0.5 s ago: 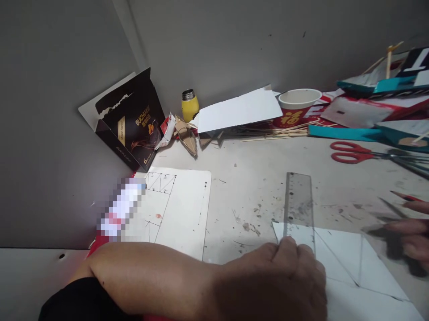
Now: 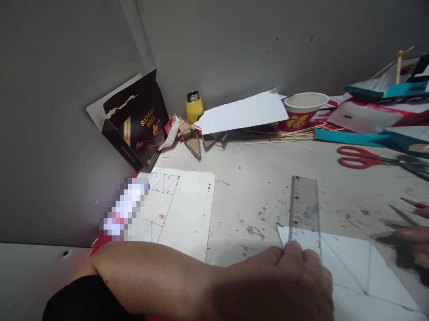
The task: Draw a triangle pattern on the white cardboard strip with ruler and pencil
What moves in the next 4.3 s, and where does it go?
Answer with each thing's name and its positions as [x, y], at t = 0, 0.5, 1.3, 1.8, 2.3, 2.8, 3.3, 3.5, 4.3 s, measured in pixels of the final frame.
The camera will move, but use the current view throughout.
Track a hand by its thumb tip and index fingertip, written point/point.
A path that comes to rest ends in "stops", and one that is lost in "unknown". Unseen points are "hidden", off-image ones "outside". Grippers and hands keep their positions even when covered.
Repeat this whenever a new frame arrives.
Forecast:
clear plastic ruler: [304, 239] [301, 228] [316, 226] [320, 227] [317, 222] [342, 201] [356, 268] [370, 255] [362, 262]
left hand: outside/[322, 269] outside/[319, 268] outside/[342, 273] outside/[340, 264] [298, 255]/[287, 226] [294, 208]/[286, 203] [317, 217]/[310, 201] [287, 191]/[280, 181] [286, 210]/[284, 199]

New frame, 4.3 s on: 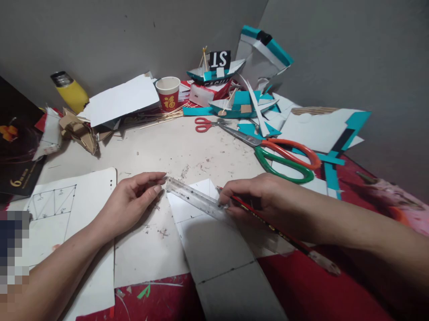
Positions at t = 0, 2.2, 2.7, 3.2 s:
clear plastic ruler: [201, 202] [212, 195] [214, 215] [171, 186]
red pencil: [275, 229] hidden hidden [269, 151]
left hand: [163, 186]/[166, 176] [187, 245]/[192, 213] [202, 268]/[201, 240] [176, 217]/[171, 220]

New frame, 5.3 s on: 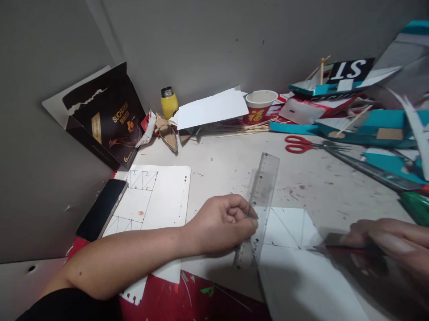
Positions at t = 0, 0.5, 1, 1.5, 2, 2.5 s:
red pencil: hidden outside outside outside [417, 265] outside
left hand: [256, 227]/[253, 222] [263, 215]/[257, 219] [260, 221]/[257, 217] [260, 217]/[256, 217] [260, 215]/[256, 215] [257, 214]/[253, 211]

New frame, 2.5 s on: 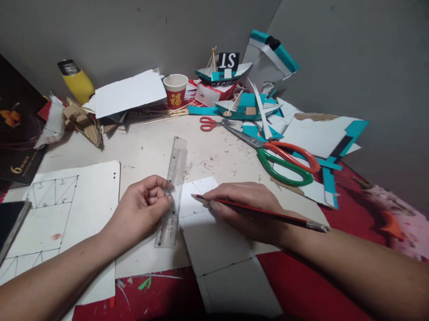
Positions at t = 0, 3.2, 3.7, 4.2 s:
clear plastic ruler: [172, 190] [207, 190] [205, 194] [204, 179]
red pencil: [260, 211] hidden hidden [277, 162]
left hand: [175, 198]/[174, 195] [179, 217]/[188, 207] [180, 220]/[190, 206] [171, 200]/[178, 198]

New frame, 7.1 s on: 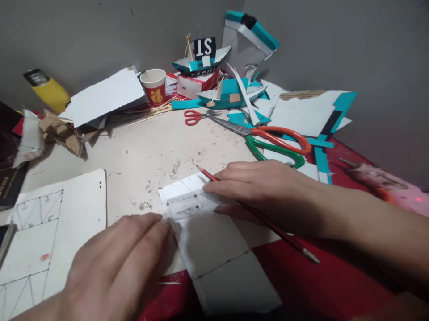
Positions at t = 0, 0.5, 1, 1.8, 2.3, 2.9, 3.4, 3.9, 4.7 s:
clear plastic ruler: [209, 198] [213, 212] [215, 222] [205, 203] [180, 225] [160, 244] [141, 198] [207, 204] [217, 219]
red pencil: [255, 212] [272, 230] [267, 238] [324, 173] [307, 179] [275, 190] [217, 224] [265, 227] [259, 226]
left hand: [156, 245]/[166, 221] [174, 244]/[174, 233] [168, 253]/[183, 230] [158, 212]/[160, 219] [163, 236]/[154, 247] [171, 229]/[173, 240] [136, 191]/[126, 197] unknown
right hand: [221, 205]/[214, 201] [231, 222]/[217, 208] [226, 231]/[211, 217] [251, 180]/[239, 174] [245, 177]/[225, 169] [209, 191]/[199, 180] [178, 244]/[174, 180] [243, 215]/[213, 195] [239, 220]/[218, 208]

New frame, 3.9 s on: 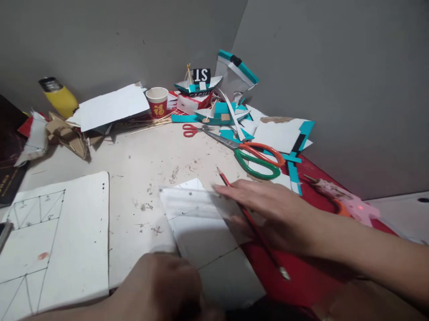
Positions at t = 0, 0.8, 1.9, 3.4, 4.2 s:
clear plastic ruler: [204, 203] [211, 219] [211, 208] [207, 218] [204, 216]
red pencil: [251, 221] [247, 223] [270, 280] hidden [242, 230]
right hand: [233, 213]/[210, 195] [230, 219]/[212, 208] [246, 268]/[226, 244] unknown

